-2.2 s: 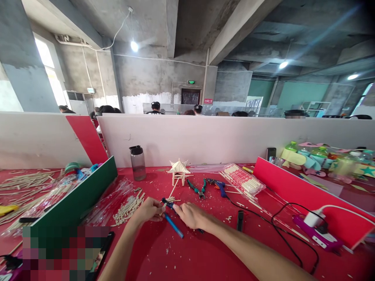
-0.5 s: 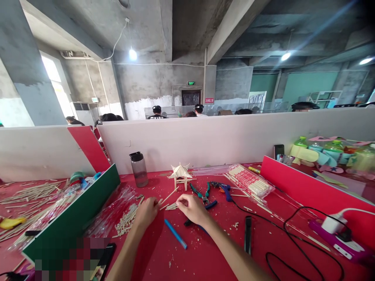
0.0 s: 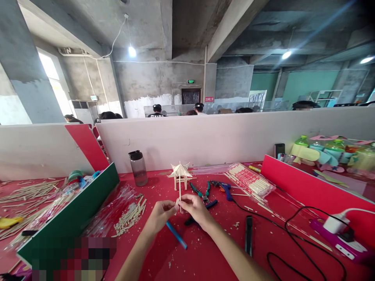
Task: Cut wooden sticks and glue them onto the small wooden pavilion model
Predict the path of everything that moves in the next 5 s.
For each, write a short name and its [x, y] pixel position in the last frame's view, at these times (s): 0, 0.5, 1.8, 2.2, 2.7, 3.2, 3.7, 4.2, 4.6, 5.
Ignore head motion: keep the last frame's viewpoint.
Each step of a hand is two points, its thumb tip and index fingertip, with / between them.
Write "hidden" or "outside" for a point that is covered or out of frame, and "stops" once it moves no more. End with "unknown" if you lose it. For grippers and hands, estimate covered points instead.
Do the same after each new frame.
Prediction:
long wooden stick: [180, 192] [181, 192] [190, 186] stops
left hand: [181, 206]/[179, 213] [182, 208]/[178, 209] [182, 210]/[186, 200] [183, 211]/[186, 201] [183, 210]/[186, 200] [182, 210]/[186, 201] [185, 207]/[186, 200] [187, 210]/[188, 208] stops
right hand: [178, 202]/[177, 204] [178, 203]/[179, 203] [186, 196]/[187, 195] [186, 196]/[186, 196] [186, 195]/[185, 196] [185, 197]/[185, 196] [186, 196]/[188, 196] [187, 197]/[188, 200] stops

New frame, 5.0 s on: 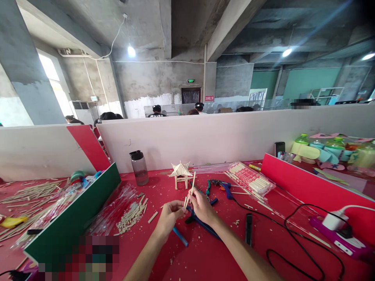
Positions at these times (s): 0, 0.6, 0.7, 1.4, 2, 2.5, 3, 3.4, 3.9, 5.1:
short wooden stick piece: [185, 201] [177, 196] [178, 196] [186, 202] [186, 203] [184, 201] [184, 201] [184, 201] [161, 196] [164, 204]
short wooden stick piece: [187, 202] [179, 196] [180, 196] [188, 202] [188, 203] [186, 201] [185, 202] [185, 200] stops
left hand: [188, 208]/[187, 207] [181, 202]/[179, 200] [181, 202]/[180, 200] [188, 207]/[188, 200] [188, 208]/[188, 199] [188, 207]/[187, 197] [184, 207]/[186, 198] [184, 207]/[186, 200] [157, 200]/[159, 200] [156, 206]/[162, 203]

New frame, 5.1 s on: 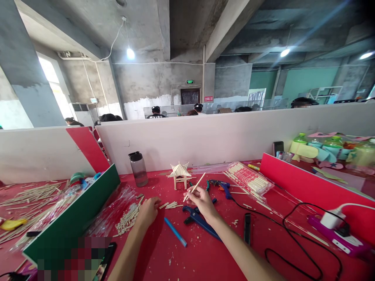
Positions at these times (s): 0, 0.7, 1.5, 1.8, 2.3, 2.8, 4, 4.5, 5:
long wooden stick: [196, 185] [196, 185] [196, 185] [195, 185] [191, 186] [189, 186] [189, 187] [190, 187] [187, 189]
short wooden stick piece: [186, 197] [186, 197] [186, 197] [187, 198] [185, 200] [185, 200] [183, 202] stops
left hand: [155, 207]/[162, 204] [153, 205]/[161, 202] [167, 206]/[174, 204] [176, 205]/[180, 198] [183, 206]/[187, 199] [183, 205]/[185, 200] [182, 206]/[185, 203] [183, 207]/[186, 203] [184, 205]/[182, 201]
right hand: [188, 192]/[189, 191] [188, 193]/[189, 191] [187, 193]/[188, 191] [186, 195]/[187, 192] [186, 197]/[186, 194] [185, 198]/[184, 195] [185, 197]/[183, 198] [185, 197]/[184, 198] [182, 201]/[182, 203]

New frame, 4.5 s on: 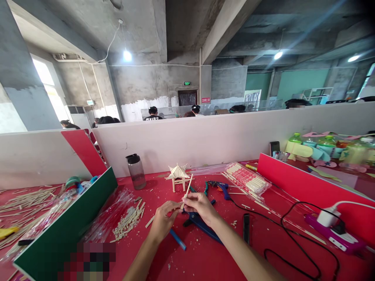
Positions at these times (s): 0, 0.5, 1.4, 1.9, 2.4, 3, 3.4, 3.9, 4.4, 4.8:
dark blue cutting pliers: [197, 219] [197, 219] [197, 219] [197, 219] [195, 218] [209, 218] stops
light blue marker pen: [176, 237] [176, 237] [176, 237] [176, 237] [176, 237] [176, 237] [174, 218] [171, 212] [187, 190] [192, 205]
translucent blue pen cap: [184, 247] [184, 247] [184, 247] [184, 247] [184, 247] [184, 247] [166, 212] [165, 206] [185, 226] [185, 226]
long wooden stick: [188, 189] [186, 191] [184, 194] [184, 194] [166, 189] [165, 190] [167, 190] [171, 192] [173, 193] [178, 194]
short wooden stick piece: [182, 205] [182, 207] [181, 209] [180, 207] [165, 199] [164, 199] [166, 199] [170, 202] [172, 202] [176, 204]
left hand: [181, 210]/[185, 206] [183, 208]/[181, 203] [185, 212]/[185, 211] [185, 210]/[184, 213] [169, 202]/[169, 205] [169, 202]/[168, 206] [171, 203]/[169, 206] [173, 207]/[172, 210] [175, 205]/[175, 208] [180, 207]/[179, 211]
right hand: [183, 199]/[183, 201] [180, 204]/[181, 205] [182, 203]/[182, 204] [180, 204]/[180, 204] [192, 225]/[188, 208] [177, 232]/[179, 220] [180, 222]/[177, 219] [173, 213]/[170, 212] [185, 195]/[184, 199] [184, 201]/[184, 200]

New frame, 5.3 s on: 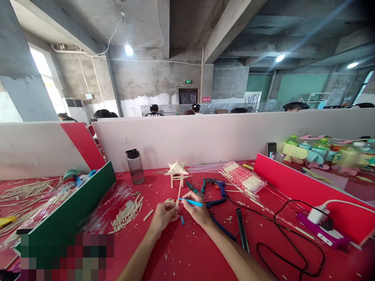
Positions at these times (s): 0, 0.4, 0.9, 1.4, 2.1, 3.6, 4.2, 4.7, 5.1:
translucent blue pen cap: [182, 219] [182, 219] [182, 219] [182, 219] [182, 219] [184, 208] [180, 207] [178, 203] [176, 202]
long wooden stick: [179, 193] [179, 193] [179, 193] [179, 193] [179, 193] [176, 190] [177, 191] [174, 189] [172, 187]
short wooden stick piece: [177, 203] [177, 203] [177, 203] [177, 203] [177, 203] [175, 200] [176, 200] [172, 199] [171, 197]
left hand: [182, 206]/[179, 210] [181, 206]/[180, 210] [182, 206]/[180, 210] [182, 206]/[180, 211] [182, 206]/[180, 211] [179, 203]/[177, 207] [179, 204]/[179, 206] [176, 201]/[176, 203] [175, 200]/[175, 202]

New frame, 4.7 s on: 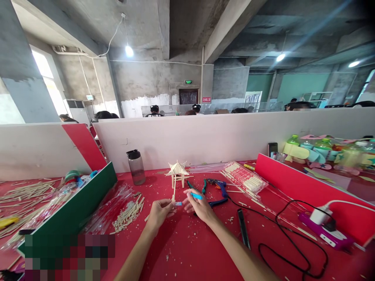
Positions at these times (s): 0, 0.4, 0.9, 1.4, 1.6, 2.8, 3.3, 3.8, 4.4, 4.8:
dark blue cutting pliers: [211, 205] [211, 205] [211, 205] [211, 205] [211, 205] [206, 209] [190, 193] [190, 196] stops
light blue marker pen: [195, 196] [196, 197] [192, 198] [192, 198] [192, 191] [178, 211] stops
translucent blue pen cap: [179, 204] [177, 202] [178, 201] [178, 201] [179, 200] [175, 223] stops
right hand: [186, 194]/[184, 195] [184, 196]/[185, 199] [184, 199]/[186, 200] [183, 199]/[184, 200] [186, 192]/[187, 195] [208, 218]/[207, 205] [192, 195]/[188, 192] [195, 199]/[190, 197] [195, 202]/[191, 201] [196, 202]/[191, 201]

